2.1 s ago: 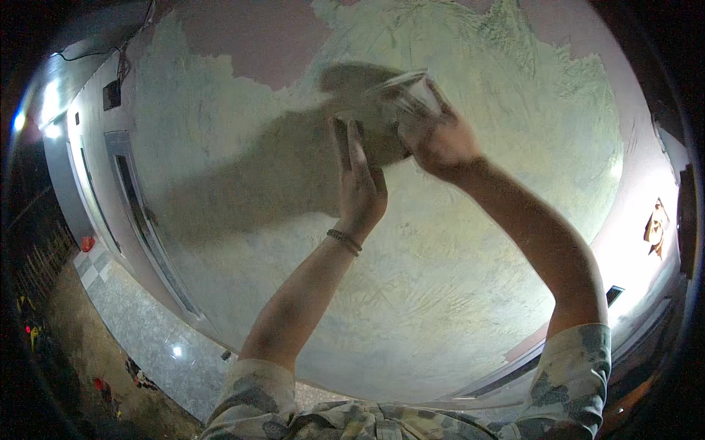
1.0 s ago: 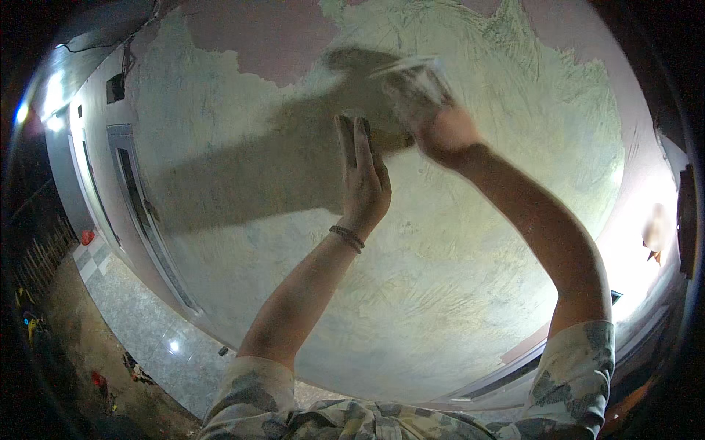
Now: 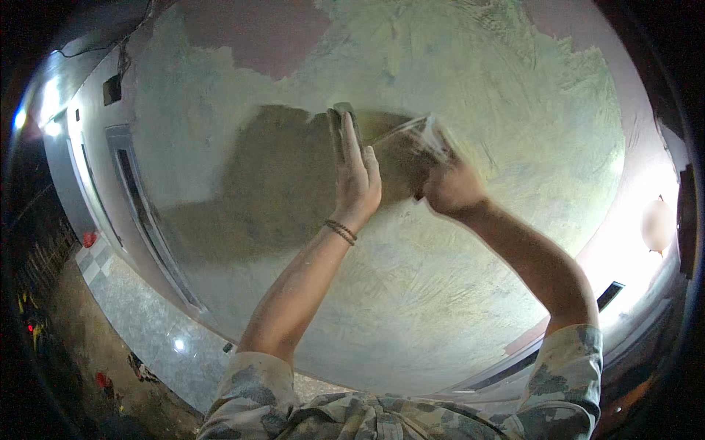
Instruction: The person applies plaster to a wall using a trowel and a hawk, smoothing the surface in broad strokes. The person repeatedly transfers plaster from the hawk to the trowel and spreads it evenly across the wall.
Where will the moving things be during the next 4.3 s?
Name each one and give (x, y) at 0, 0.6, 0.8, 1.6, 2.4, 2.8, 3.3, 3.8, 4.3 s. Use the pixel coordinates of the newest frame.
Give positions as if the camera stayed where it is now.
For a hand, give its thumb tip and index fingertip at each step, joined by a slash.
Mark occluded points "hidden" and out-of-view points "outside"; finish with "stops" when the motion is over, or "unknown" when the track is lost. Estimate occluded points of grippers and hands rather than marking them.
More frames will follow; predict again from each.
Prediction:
metal putty knife: (346, 121) (356, 125) (357, 117) (370, 117) (367, 121) (362, 215) (397, 334) (432, 337) (465, 340)
folded sandpaper sheet: (412, 143) (542, 126) (462, 217) (544, 231) (365, 307) (404, 359) (404, 361) (422, 376) (449, 381)
left hand: (368, 150)/(343, 116) (376, 147)/(347, 111) (378, 142)/(350, 104) (383, 143)/(363, 104) (385, 145)/(361, 105) (374, 212)/(362, 176) (404, 330)/(411, 319) (438, 332)/(443, 324) (511, 113)/(513, 64)
right hand: (423, 176)/(411, 151) (514, 157)/(519, 123) (440, 240)/(438, 206) (511, 240)/(532, 226) (358, 333)/(357, 311) (395, 365)/(396, 365) (398, 372)/(398, 363) (415, 373)/(404, 370) (448, 372)/(444, 369)

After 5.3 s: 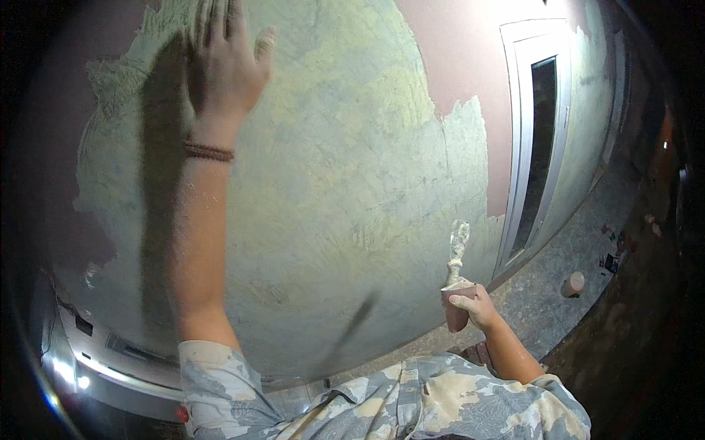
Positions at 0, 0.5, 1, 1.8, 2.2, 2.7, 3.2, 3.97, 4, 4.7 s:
metal putty knife: (456, 255) (459, 254) (416, 256) (409, 261) (376, 270) (259, 140) (242, 130) (263, 123) stops
folded sandpaper sheet: (457, 306) (456, 306) (429, 304) (430, 307) (427, 306) (473, 170) (469, 161) (463, 102) (460, 102) (424, 81)
left hand: (249, 47)/(227, 7) (424, 225)/(433, 214) (412, 286)/(415, 277) (411, 308)/(409, 291) (397, 282)/(404, 274) (274, 181)/(250, 154) (256, 162)/(238, 134) (277, 157)/(254, 125) stops
right hand: (452, 300)/(448, 293) (449, 302)/(447, 294) (418, 304)/(415, 294) (422, 305)/(419, 299) (422, 307)/(412, 299) (462, 182)/(470, 169) (459, 172)/(464, 159) (435, 136)/(441, 116) (432, 132)/(438, 112) (399, 115)/(401, 96)

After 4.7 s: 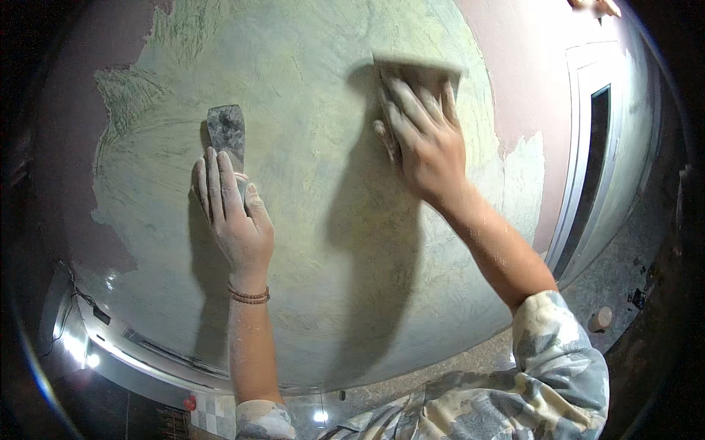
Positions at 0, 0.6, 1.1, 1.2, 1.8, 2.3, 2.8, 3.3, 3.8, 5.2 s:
folded sandpaper sheet: (416, 90) (390, 160) (382, 151) (392, 76) (397, 195) (460, 179) (492, 117) (483, 90) (468, 117) (375, 76)
right hand: (386, 135)/(388, 112) (370, 194)/(364, 173) (365, 190)/(361, 176) (368, 132)/(365, 113) (380, 221)/(374, 202) (429, 191)/(436, 166) (461, 149)/(468, 122) (450, 132)/(456, 107) (437, 152)/(442, 126) (365, 113)/(350, 91)

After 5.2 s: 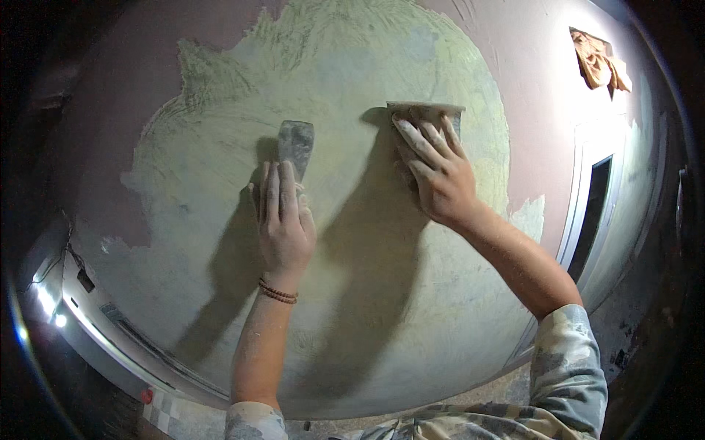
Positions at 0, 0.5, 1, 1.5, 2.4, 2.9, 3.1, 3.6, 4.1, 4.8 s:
metal putty knife: (294, 158) (302, 150) (278, 168) (274, 175) (233, 175) stops
folded sandpaper sheet: (426, 124) (366, 72) outside outside outside (323, 40) (334, 13) outside (346, 3) (336, 65)
left hand: (299, 198)/(283, 162) (302, 200)/(291, 160) (296, 212)/(277, 176) (291, 220)/(270, 187) (253, 215)/(228, 185) (246, 214)/(225, 183) (246, 210)/(225, 180) stops
right hand: (411, 154)/(402, 133) (349, 115)/(340, 94) (345, 44)/(355, 44) (331, 35)/(315, 13) (318, 43)/(314, 26) (305, 80)/(299, 67) (319, 54)/(310, 32) (330, 25)/outside (319, 58)/(310, 31) (342, 107)/(321, 87)

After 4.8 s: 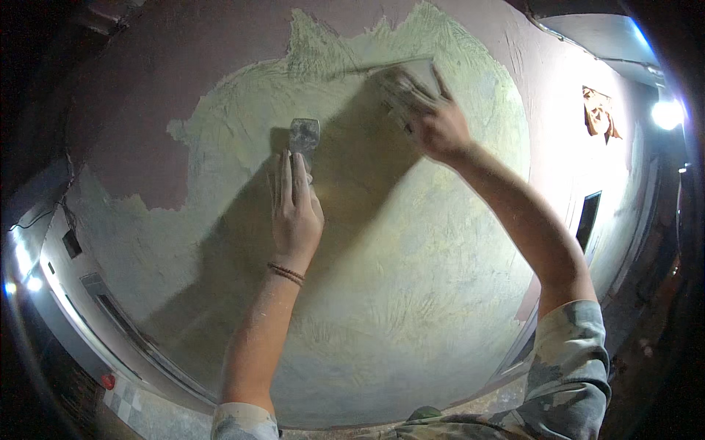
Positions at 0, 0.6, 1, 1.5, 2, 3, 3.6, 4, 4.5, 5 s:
metal putty knife: (303, 147) (303, 148) (304, 148) (305, 147) (306, 149) (301, 151) (303, 151) (305, 148) (305, 146) (287, 153)
folded sandpaper sheet: (408, 80) (442, 25) (437, 37) (444, 25) (441, 19) (477, 38) (503, 75) (401, 94) (377, 118) (361, 109)
left hand: (306, 186)/(294, 153) (307, 188)/(297, 155) (305, 186)/(296, 154) (305, 189)/(296, 156) (305, 191)/(297, 156) (304, 190)/(295, 157) (305, 187)/(295, 155) (302, 190)/(296, 154) (304, 188)/(294, 152) (291, 192)/(276, 157)
right hand: (405, 116)/(390, 95) (417, 52)/(415, 26) (416, 62)/(413, 41) (417, 53)/(417, 30) (416, 39)/(418, 16) (454, 52)/(456, 34) (472, 72)/(479, 61) (391, 111)/(373, 84) (376, 150)/(352, 127) (366, 144)/(345, 125)

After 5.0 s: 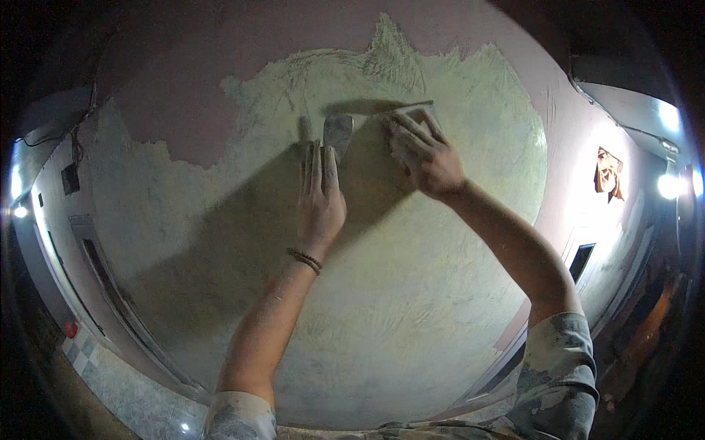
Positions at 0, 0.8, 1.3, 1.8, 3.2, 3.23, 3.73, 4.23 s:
metal putty knife: (336, 143) (333, 138) (331, 138) (321, 139) (315, 143) (313, 143) (314, 141) (322, 141)
folded sandpaper sheet: (412, 122) (390, 116) (384, 114) (362, 111) (387, 178) (374, 185) (386, 220) (380, 256)
left hand: (328, 180)/(325, 144) (332, 181)/(326, 148) (335, 180)/(323, 146) (333, 178)/(316, 148) (328, 178)/(308, 147) (328, 177)/(307, 146) (327, 177)/(308, 146) (329, 177)/(313, 144)
right hand: (407, 154)/(394, 132) (378, 137)/(362, 114) (375, 128)/(360, 108) (360, 137)/(348, 115) (371, 216)/(356, 178) (372, 221)/(354, 188) (383, 240)/(371, 208) (378, 270)/(362, 245)

